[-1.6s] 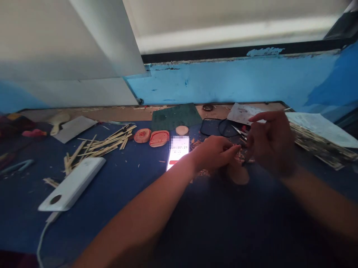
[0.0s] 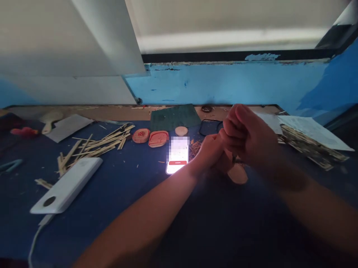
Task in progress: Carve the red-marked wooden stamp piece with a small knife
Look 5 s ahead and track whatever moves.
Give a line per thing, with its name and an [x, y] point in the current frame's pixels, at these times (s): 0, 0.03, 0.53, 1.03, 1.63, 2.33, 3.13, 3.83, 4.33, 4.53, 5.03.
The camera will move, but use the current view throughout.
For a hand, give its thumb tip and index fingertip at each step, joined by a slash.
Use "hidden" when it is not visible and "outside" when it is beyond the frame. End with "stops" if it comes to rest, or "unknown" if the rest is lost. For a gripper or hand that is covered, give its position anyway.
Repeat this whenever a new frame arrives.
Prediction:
round wooden stamp piece with red markings: [225, 161] [225, 161] hidden hidden [228, 159] [232, 162] [229, 161] stops
small carving knife: hidden hidden hidden hidden hidden [240, 149] hidden hidden hidden [242, 162] [243, 164]
left hand: [226, 137]/[227, 147] [226, 135]/[227, 146] [235, 149]/[227, 153] unknown
right hand: [231, 101]/[242, 123] [233, 102]/[243, 124] [238, 128]/[240, 135] [235, 145]/[249, 146] [266, 92]/[263, 123] [243, 126]/[262, 147] [247, 138]/[266, 159] [247, 145]/[271, 163] [242, 145]/[264, 162] [240, 147]/[263, 164] [245, 144]/[269, 161]

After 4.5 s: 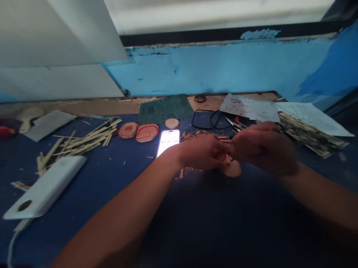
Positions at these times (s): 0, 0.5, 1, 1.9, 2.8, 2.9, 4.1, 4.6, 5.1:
right hand: [231, 138]/[256, 155] [235, 135]/[262, 152] [233, 138]/[259, 155] [232, 138]/[259, 155] [234, 136]/[261, 154] [240, 131]/[270, 149] [229, 137]/[256, 151] [231, 138]/[257, 153] [227, 139]/[253, 153]

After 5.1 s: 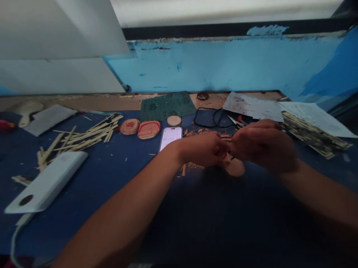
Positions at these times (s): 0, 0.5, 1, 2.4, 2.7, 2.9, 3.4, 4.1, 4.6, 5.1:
round wooden stamp piece with red markings: [222, 153] [221, 151] [211, 151] [219, 148] [219, 150] stops
small carving knife: [234, 156] [231, 147] [229, 140] [237, 125] [252, 131] [251, 133] [246, 149] hidden hidden hidden
left hand: [224, 164]/[226, 162] [226, 163]/[224, 164] [179, 144]/[167, 137] [225, 168]/[215, 143] unknown
right hand: [233, 137]/[259, 152] [231, 136]/[256, 154] [235, 133]/[258, 154] [233, 133]/[234, 129] [262, 100]/[273, 132] [262, 104]/[272, 142] [237, 126]/[237, 126] [241, 127]/[245, 161] [238, 129]/[244, 164] [224, 126]/[232, 155]

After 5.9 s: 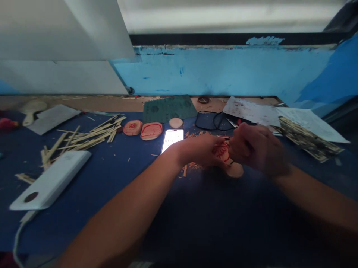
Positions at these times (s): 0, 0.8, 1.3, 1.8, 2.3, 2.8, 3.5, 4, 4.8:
right hand: [242, 123]/[251, 156] [232, 130]/[243, 163] [235, 128]/[246, 159] [235, 128]/[246, 158] [241, 120]/[250, 151] [236, 125]/[236, 141] [239, 125]/[251, 144] [244, 130]/[265, 157] [248, 121]/[260, 152]

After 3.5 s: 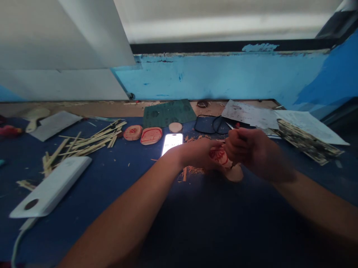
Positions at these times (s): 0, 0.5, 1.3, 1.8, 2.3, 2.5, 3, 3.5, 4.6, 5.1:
right hand: [236, 128]/[249, 147] [241, 134]/[262, 161] [244, 125]/[257, 155] [235, 132]/[253, 156] [235, 127]/[253, 150] [233, 131]/[252, 151] [231, 132]/[252, 152] [230, 134]/[251, 154] [237, 127]/[257, 149] [232, 132]/[252, 152]

